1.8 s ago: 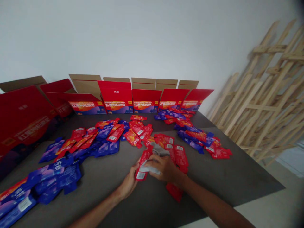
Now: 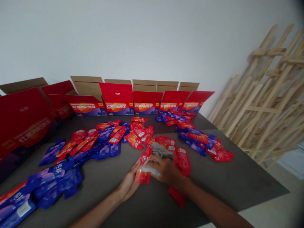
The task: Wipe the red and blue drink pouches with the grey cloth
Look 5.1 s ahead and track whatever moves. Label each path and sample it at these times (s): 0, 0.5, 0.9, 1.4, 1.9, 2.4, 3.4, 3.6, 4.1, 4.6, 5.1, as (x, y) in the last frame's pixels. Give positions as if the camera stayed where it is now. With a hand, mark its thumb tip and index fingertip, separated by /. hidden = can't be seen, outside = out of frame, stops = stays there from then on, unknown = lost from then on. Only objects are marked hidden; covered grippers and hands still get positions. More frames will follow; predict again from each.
grey cloth: (157, 158) (156, 156) (157, 158) (158, 161) (158, 158) (159, 155) (157, 163) (159, 166) (176, 134) (175, 140) (172, 150)
red drink pouch: (143, 168) (144, 169) (144, 168) (144, 166) (144, 169) (146, 169) (143, 166) (146, 168) (170, 125) (167, 129) (167, 129)
left hand: (142, 161)/(147, 157) (142, 162)/(147, 157) (142, 162)/(147, 158) (142, 161)/(148, 159) (142, 162)/(148, 158) (143, 162)/(148, 158) (142, 162)/(144, 154) (142, 162)/(146, 154) (140, 160)/(146, 154) (141, 161)/(147, 155) (145, 167)/(150, 162)
right hand: (150, 172)/(146, 166) (152, 166)/(148, 159) (150, 169)/(146, 164) (147, 181)/(142, 174) (151, 171)/(146, 164) (158, 157)/(155, 151) (152, 166)/(148, 160) (154, 164)/(151, 159) (177, 121)/(178, 122) unknown

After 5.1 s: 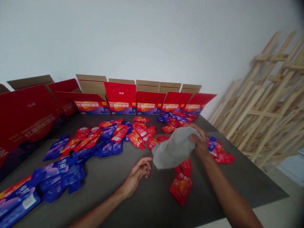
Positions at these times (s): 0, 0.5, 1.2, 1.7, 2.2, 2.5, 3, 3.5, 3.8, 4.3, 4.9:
grey cloth: (174, 149) (163, 180) (159, 180) (159, 180) (157, 182) (155, 181) (158, 176) (155, 186) (160, 174) (156, 186) (151, 180)
red drink pouch: (152, 144) (152, 144) (153, 144) (145, 157) (150, 160) (147, 161) (149, 160) (146, 156) (149, 159) (147, 158) (147, 167)
left hand: (147, 166)/(152, 161) (148, 167)/(152, 165) (147, 167)/(151, 165) (134, 155)/(133, 146) (136, 159)/(146, 160) (137, 161)/(144, 157) (136, 160)/(144, 153) (136, 159)/(142, 152) (137, 159)/(143, 152) (136, 157)/(142, 152) (145, 163)/(146, 154)
right hand: (187, 134)/(182, 131) (158, 154)/(156, 149) (154, 153)/(153, 151) (151, 160)/(144, 157) (152, 157)/(146, 151) (150, 159)/(146, 154) (158, 151)/(153, 147) (148, 164)/(143, 159) (158, 150)/(154, 146) (149, 162)/(144, 157) (155, 154)/(154, 151)

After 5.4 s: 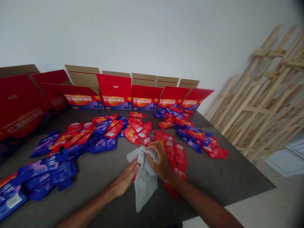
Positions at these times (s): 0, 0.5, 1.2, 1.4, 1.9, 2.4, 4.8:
grey cloth: (145, 177) (147, 185) (150, 180) (150, 182) (150, 179) (150, 189) hidden
red drink pouch: (136, 171) (135, 164) (137, 167) (135, 166) (136, 167) (134, 162) hidden
left hand: (139, 165)/(143, 157) (133, 158)/(140, 172) (135, 162)/(141, 175) (133, 160)/(141, 172) (133, 161)/(143, 171) (133, 159)/(141, 168) (129, 154)/(136, 146)
right hand: (148, 153)/(147, 150) (143, 158)/(139, 155) (147, 153)/(143, 150) (144, 159)/(139, 156) (147, 154)/(143, 151) (140, 171)/(135, 167) unknown

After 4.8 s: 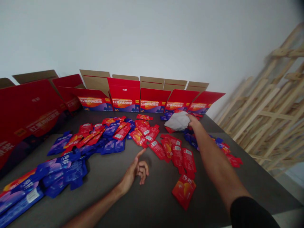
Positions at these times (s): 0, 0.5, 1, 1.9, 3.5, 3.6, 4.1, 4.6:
grey cloth: hidden (178, 127) (195, 134) (193, 170) hidden (171, 144) (157, 160) (161, 154)
red drink pouch: (177, 156) (177, 156) (177, 156) (177, 153) (142, 167) (143, 166) (145, 173) (149, 181)
left hand: (137, 157)/(143, 149) (139, 158)/(146, 150) (142, 159)/(152, 158) (150, 166)/(155, 164) (138, 162)/(151, 168) (136, 160)/(152, 173) (141, 162)/(152, 176) (144, 168)/(156, 190)

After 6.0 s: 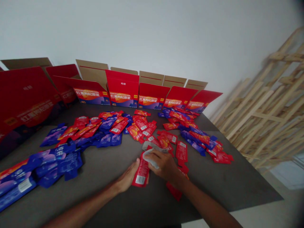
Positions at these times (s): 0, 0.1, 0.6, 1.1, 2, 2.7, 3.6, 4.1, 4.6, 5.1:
red drink pouch: (142, 171) (142, 171) (140, 168) (140, 167) (141, 160) (143, 165) (140, 162) (142, 164) (140, 159) (139, 161)
left hand: (138, 158)/(148, 178) (139, 158)/(148, 180) (137, 155)/(148, 171) (136, 154)/(149, 166) (141, 154)/(144, 147) (142, 156)/(148, 151) (140, 154)/(146, 150) (142, 156)/(147, 151) (138, 152)/(143, 148) (138, 152)/(144, 149)
right hand: (148, 164)/(144, 159) (149, 161)/(145, 156) (146, 169)/(142, 165) (147, 168)/(142, 163) (147, 166)/(142, 162) (151, 158)/(146, 153) (146, 167)/(141, 163) (151, 158)/(145, 153) (145, 171)/(139, 166) (145, 170)/(140, 165)

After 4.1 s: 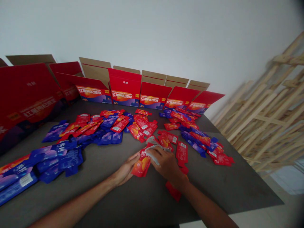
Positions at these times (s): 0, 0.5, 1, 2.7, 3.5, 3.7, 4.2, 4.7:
grey cloth: (154, 149) (157, 154) (156, 153) hidden (200, 143) (213, 166) (202, 161) (182, 164)
red drink pouch: (182, 152) (182, 152) (182, 152) (182, 152) (182, 152) (182, 152) (181, 151) (170, 158)
left hand: (142, 155)/(148, 150) (139, 151)/(144, 148) (139, 151)/(144, 148) (136, 149)/(142, 142) (137, 150)/(144, 143) (138, 150)/(145, 144) (140, 151)/(146, 144) (149, 170)/(150, 148)
right hand: (151, 157)/(146, 152) (144, 170)/(139, 165) (145, 169)/(140, 164) unknown

